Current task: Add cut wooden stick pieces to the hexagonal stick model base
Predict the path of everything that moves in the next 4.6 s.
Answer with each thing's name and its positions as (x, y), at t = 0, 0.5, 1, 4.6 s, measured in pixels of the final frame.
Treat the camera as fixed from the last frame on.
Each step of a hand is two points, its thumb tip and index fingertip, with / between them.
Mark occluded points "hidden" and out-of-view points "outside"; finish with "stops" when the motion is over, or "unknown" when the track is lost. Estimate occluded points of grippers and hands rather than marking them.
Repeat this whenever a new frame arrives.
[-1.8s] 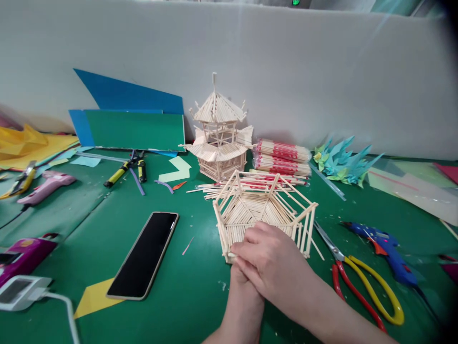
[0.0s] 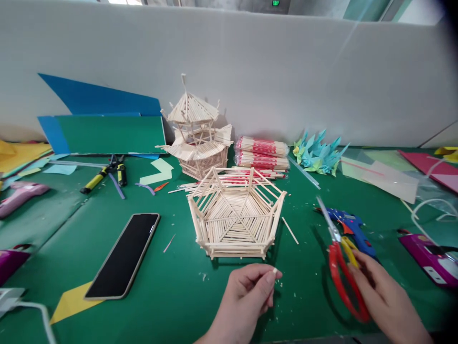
short wooden stick: (275, 272) (267, 269) (266, 277) (264, 279)
red and yellow scissors: (339, 248) (325, 269) (304, 300) hidden
left hand: (281, 272)/(284, 282) (269, 274)/(273, 269) (267, 280)/(277, 286) (262, 283)/(271, 279)

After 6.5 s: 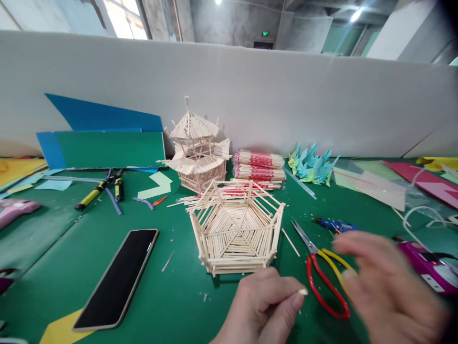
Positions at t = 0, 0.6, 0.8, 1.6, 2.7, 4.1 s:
short wooden stick: (303, 292) (291, 245) (259, 266) (219, 279) (220, 260) (240, 255)
left hand: (300, 299)/(311, 309) (280, 323)/(284, 329) (259, 275)/(269, 269) (233, 276)/(243, 301) (200, 261)/(208, 248) (204, 258)/(212, 257)
right hand: (348, 267)/(336, 244) (328, 255)/(321, 249) (299, 263)/(293, 261) (240, 276)/(232, 278) (240, 258)/(229, 262) (272, 257)/(265, 250)

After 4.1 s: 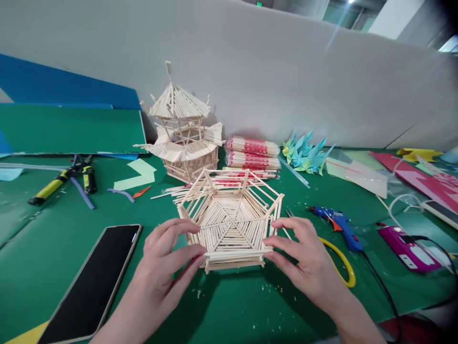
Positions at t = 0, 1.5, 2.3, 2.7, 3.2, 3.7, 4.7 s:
short wooden stick: (238, 252) (236, 256) (235, 255) (234, 257) (228, 258) (229, 258) (238, 278)
left hand: (196, 259)/(206, 257) (196, 261)/(207, 265) (203, 261)/(211, 263) (201, 265)/(211, 261) (198, 267)/(210, 258) (194, 271)/(209, 259) (234, 266)/(248, 275)
right hand: (272, 252)/(265, 245) (272, 255)/(266, 256) (271, 250)/(267, 253) (272, 253)/(267, 253) (262, 253)/(256, 253) (263, 253)/(257, 254) (277, 295)/(268, 288)

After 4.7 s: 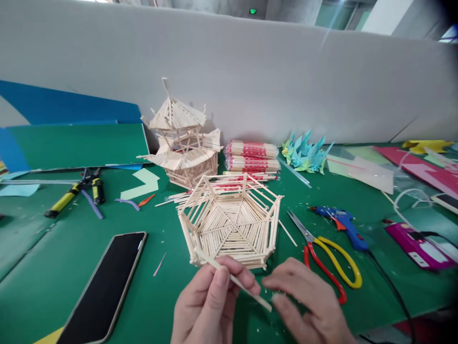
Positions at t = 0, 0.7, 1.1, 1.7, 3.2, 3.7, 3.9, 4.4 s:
short wooden stick: (233, 279) (269, 274) (268, 276) (266, 279) (254, 295) (256, 266) (254, 271) (253, 274)
red and yellow scissors: (316, 246) (339, 248) (318, 300) (307, 302) (309, 283) (303, 285) (301, 287) (295, 289)
left hand: (229, 268)/(243, 276) (275, 278)/(280, 283) (274, 278)/(282, 285) (263, 287)/(276, 291) (286, 333)/(290, 312) (254, 273)/(265, 277) (255, 279)/(264, 271) (250, 283)/(262, 285)
right hand: (276, 296)/(267, 289) (353, 264)/(343, 251) (331, 340)/(315, 285) (333, 338)/(311, 287) (291, 305)/(292, 280) (304, 312)/(302, 278) (305, 311)/(303, 272) (302, 314)/(296, 269)

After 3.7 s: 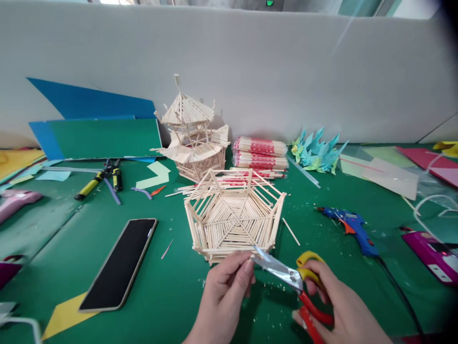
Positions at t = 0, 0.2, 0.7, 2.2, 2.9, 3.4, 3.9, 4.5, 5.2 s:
short wooden stick: (252, 257) (250, 262) (249, 265) (253, 274) (253, 275) (254, 274) (254, 273) (255, 276) (254, 280)
red and yellow scissors: (299, 282) (298, 283) (290, 283) (290, 294) (290, 295) (289, 290) (290, 292) (289, 296) (289, 301)
left hand: (250, 264)/(260, 269) (250, 270)/(259, 263) (245, 273)/(256, 276) (250, 281)/(264, 285) (249, 283)/(264, 290) (257, 286)/(266, 300) (249, 278)/(260, 291) (248, 279)/(260, 285) (246, 284)/(257, 294)
right hand: (299, 308)/(300, 275) (301, 307)/(301, 270) (297, 309)/(295, 266) (290, 313)/(292, 283) (294, 315)/(293, 296) (291, 313)/(295, 298) (293, 313)/(295, 281) (290, 313)/(292, 289) (300, 331)/(292, 302)

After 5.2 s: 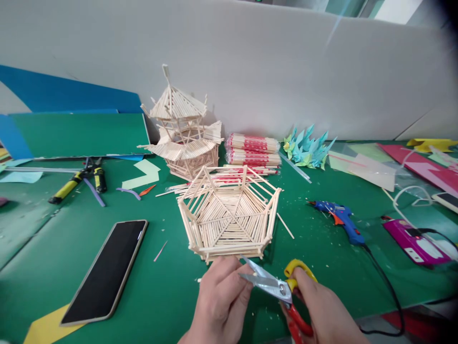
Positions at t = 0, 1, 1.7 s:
red and yellow scissors: (288, 292) (298, 288) (297, 294)
left hand: (246, 280)/(257, 289) (256, 278)/(266, 277) (254, 282)/(265, 291)
right hand: (297, 320)/(289, 294) (297, 307)/(295, 280) (295, 310)/(295, 298)

